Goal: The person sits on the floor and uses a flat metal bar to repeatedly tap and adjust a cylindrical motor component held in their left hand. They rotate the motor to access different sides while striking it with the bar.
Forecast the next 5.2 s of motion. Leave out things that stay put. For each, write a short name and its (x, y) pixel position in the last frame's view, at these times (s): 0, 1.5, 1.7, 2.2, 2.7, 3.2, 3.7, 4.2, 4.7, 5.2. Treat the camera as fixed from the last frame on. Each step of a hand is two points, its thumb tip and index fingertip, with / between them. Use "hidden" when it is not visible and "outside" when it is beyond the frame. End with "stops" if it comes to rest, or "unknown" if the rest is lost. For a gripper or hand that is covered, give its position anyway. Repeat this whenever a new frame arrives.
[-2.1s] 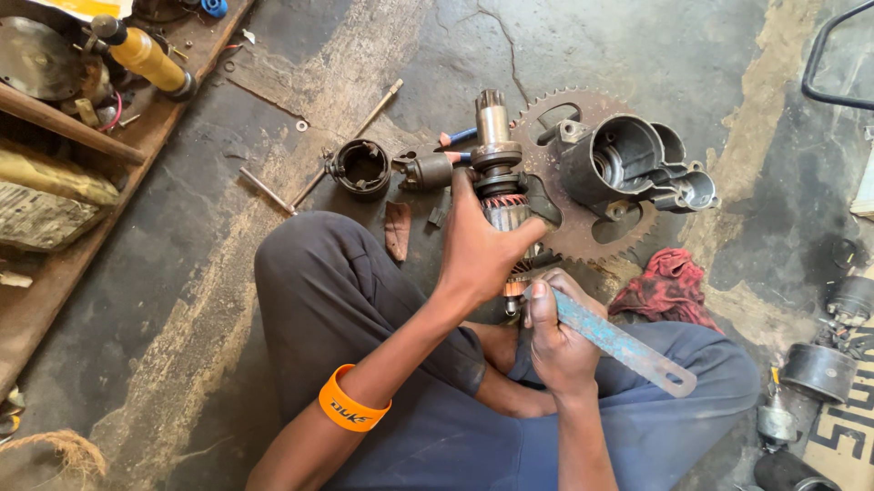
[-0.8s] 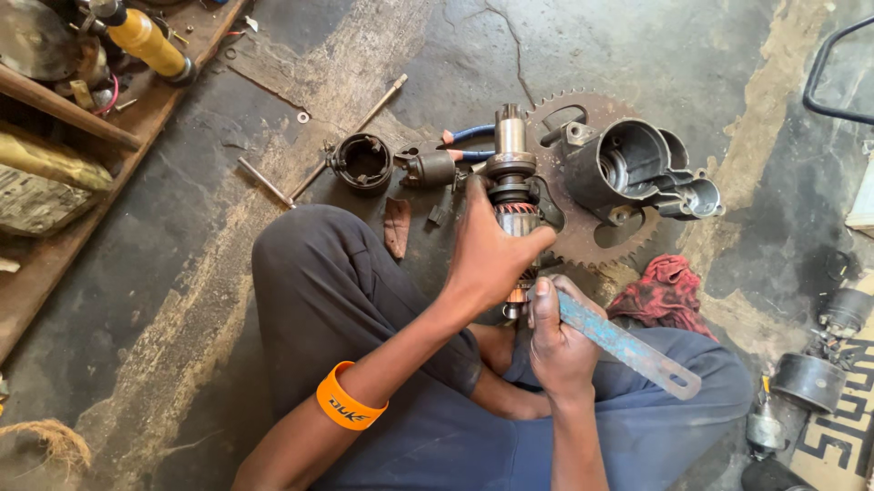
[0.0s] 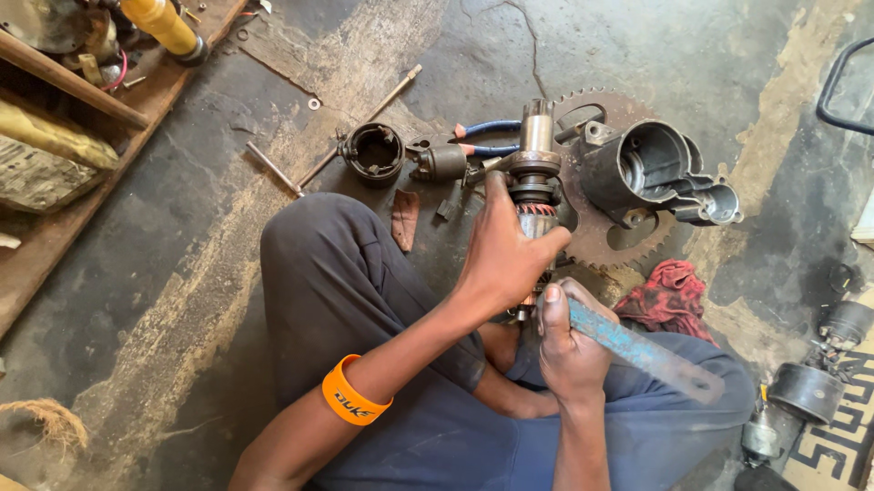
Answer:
starter motor armature with pinion shaft: (535, 211) (531, 213) (534, 209) (525, 192) (521, 199) (519, 205) (518, 204) (523, 206) stops
flat blue metal bar (hacksaw blade): (636, 349) (618, 350) (626, 347) (639, 337) (608, 351) (619, 342) (615, 337) (613, 339) (628, 335) (614, 345)
left hand: (562, 229)/(518, 192) (551, 215)/(517, 198) (541, 204)/(522, 192) (558, 198)/(514, 158) (552, 203)/(505, 166) (549, 207)/(494, 164) (547, 206)/(499, 175) (548, 212)/(499, 176) stops
right hand: (552, 284)/(548, 318) (544, 282)/(539, 305) (541, 296)/(545, 322) (581, 291)/(562, 304) (548, 280)/(534, 300) (548, 278)/(535, 295) (548, 279)/(533, 295) (545, 272)/(534, 287) (550, 282)/(540, 302) (540, 280)/(538, 293)

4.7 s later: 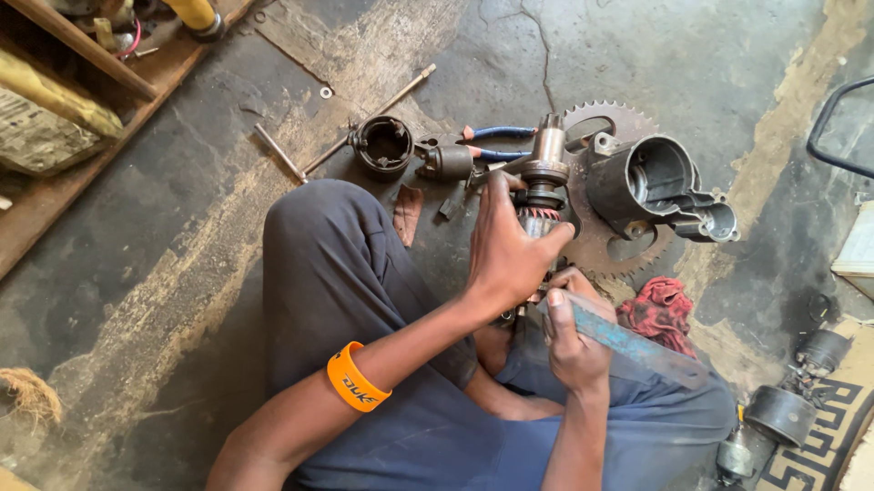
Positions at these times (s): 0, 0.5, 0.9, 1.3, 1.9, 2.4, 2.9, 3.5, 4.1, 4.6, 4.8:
starter motor armature with pinion shaft: (538, 217) (534, 215) (531, 214) (528, 207) (522, 189) (555, 211) (563, 221) (532, 216) stops
flat blue metal bar (hacksaw blade): (630, 344) (615, 352) (612, 344) (630, 338) (644, 356) (629, 366) (645, 361) (631, 356) (614, 373) (613, 331) (613, 329)
left hand: (566, 225)/(517, 188) (564, 221)/(515, 185) (561, 220)/(510, 181) (555, 209)/(512, 176) (537, 193)/(552, 187) (553, 224)/(581, 233) (583, 244)/(587, 195) (552, 208)/(569, 193) (551, 212)/(555, 205) (546, 196)/(555, 207) (538, 197)/(560, 202)
right hand: (556, 287)/(544, 306) (547, 284)/(543, 297) (542, 285)/(538, 301) (581, 287)/(553, 304) (596, 311)/(575, 324) (581, 321)/(559, 331) (595, 309)/(560, 324) (571, 305)/(546, 301) (562, 299)/(552, 299) (547, 307)/(536, 329) (570, 304)/(544, 319)

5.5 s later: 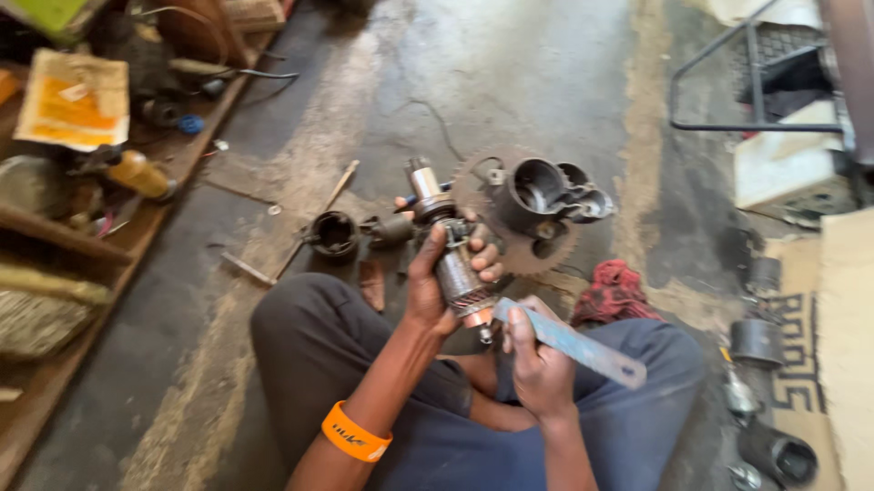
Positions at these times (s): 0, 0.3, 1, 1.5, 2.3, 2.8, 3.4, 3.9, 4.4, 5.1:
flat blue metal bar (hacksaw blade): (571, 344) (573, 351) (567, 347) (560, 343) (577, 323) (561, 341) (560, 351) (551, 359) (553, 351) (561, 347)
left hand: (435, 226)/(469, 220) (433, 227)/(471, 217) (459, 229)/(482, 225) (466, 226)/(487, 226) (431, 221)/(469, 219) (426, 221)/(467, 219) (435, 224)/(472, 222) (441, 223)/(471, 219) (455, 223)/(473, 227) (465, 222)/(474, 232)
right hand: (516, 310)/(505, 327) (518, 316)/(499, 321) (510, 305)/(498, 320) (508, 303)/(496, 319) (528, 294)/(501, 305) (502, 308)/(486, 323) (497, 309)/(486, 323) (489, 309)/(485, 325) (489, 314)/(489, 324) (496, 313)/(490, 308)

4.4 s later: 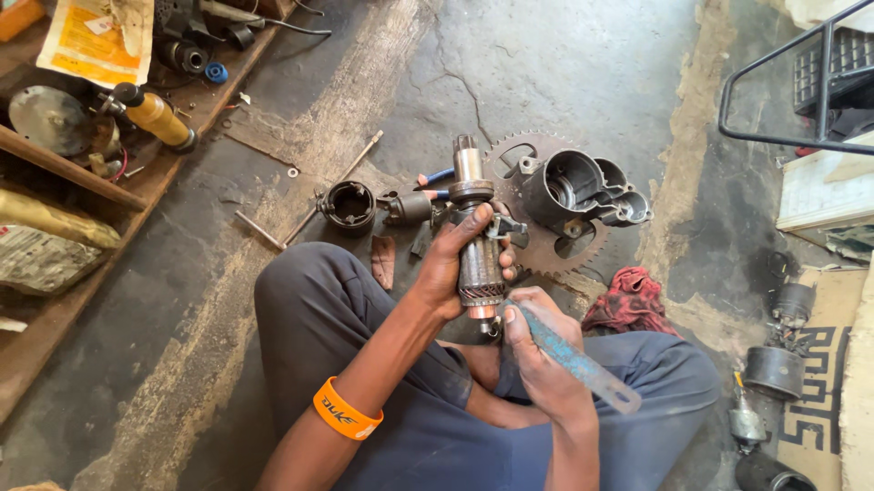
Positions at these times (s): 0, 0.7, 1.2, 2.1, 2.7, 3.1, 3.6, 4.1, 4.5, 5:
starter motor armature with pinion shaft: (475, 235) (480, 235) (482, 240) (462, 230) (618, 390) outside outside (478, 204) (481, 205) (488, 214)
flat blue metal bar (hacksaw blade): (574, 359) (582, 354) (578, 354) (612, 345) hidden hidden hidden (600, 326) (571, 329) (558, 340)
left hand: (483, 210)/(500, 216) (493, 210)/(501, 222) (498, 212)/(506, 221) (449, 200)/(487, 196) outside/(649, 417) outside outside/(625, 454) (524, 177)/(513, 180) (519, 196)/(496, 196) (528, 211)/(506, 203)
right hand: (509, 311)/(507, 322) (516, 310)/(509, 304) (515, 306)/(506, 309) (547, 319)/(525, 334) (495, 315)/(501, 328) (491, 329)/(499, 342) (500, 328)/(508, 341) (563, 291)/(536, 302) (525, 285)/(507, 287) (507, 291)/(505, 314)

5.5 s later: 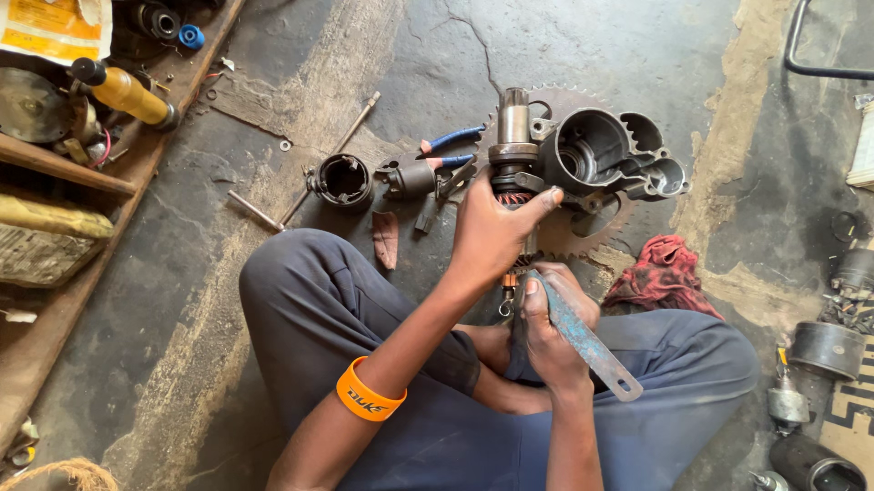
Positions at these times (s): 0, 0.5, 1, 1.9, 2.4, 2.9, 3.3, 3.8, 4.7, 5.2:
flat blue metal bar (hacksaw blade): (580, 337) (569, 346) (588, 338) (582, 339) (583, 333) (576, 334) (581, 339) (573, 339) (592, 322) hidden
left hand: (557, 194)/(530, 183) (556, 191)/(525, 180) (550, 195)/(531, 180) (545, 191)/(524, 180) (541, 191)/(521, 177) (544, 198)/(524, 180) (541, 193)/(523, 181) (542, 197)/(524, 187) (528, 181)/(528, 182) (547, 206)/(537, 178)
right hand: (530, 280)/(530, 295) (529, 281)/(530, 280) (534, 285)/(522, 281) (524, 290)/(521, 305) (534, 279)/(520, 280) (527, 280)/(517, 289) (532, 283)/(519, 289) (529, 285)/(521, 298) (545, 318)/(542, 324) (504, 251)/(502, 233)

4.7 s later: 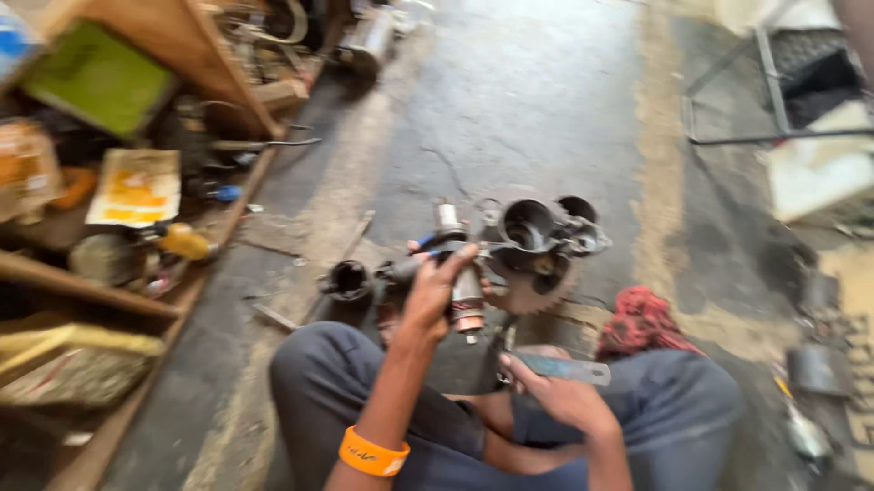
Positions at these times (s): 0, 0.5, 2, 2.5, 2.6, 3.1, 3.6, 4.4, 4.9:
starter motor armature with pinion shaft: (460, 273) (459, 273) (445, 256) (438, 259) (434, 254) (415, 256) (424, 263) (437, 261) (436, 259)
flat blue metal bar (hacksaw blade): (557, 368) hidden (584, 486) (584, 486) (584, 486) outside (554, 372) (517, 370) (497, 371)
left hand: (469, 252)/(472, 254) (484, 268)/(475, 249) (467, 256)/(464, 250) (453, 260)/(455, 251) (449, 256)/(455, 247) (421, 271)/(448, 217) (435, 276)/(460, 215) (460, 272)/(464, 226) (455, 269)/(460, 239)
right hand: (512, 369)/(511, 375) (472, 318)/(469, 303) (639, 360)/(708, 370) (625, 412)/(690, 400) (610, 454)/(675, 434) outside (531, 365)/(525, 349) (497, 351)/(500, 341) (497, 351)/(503, 325)

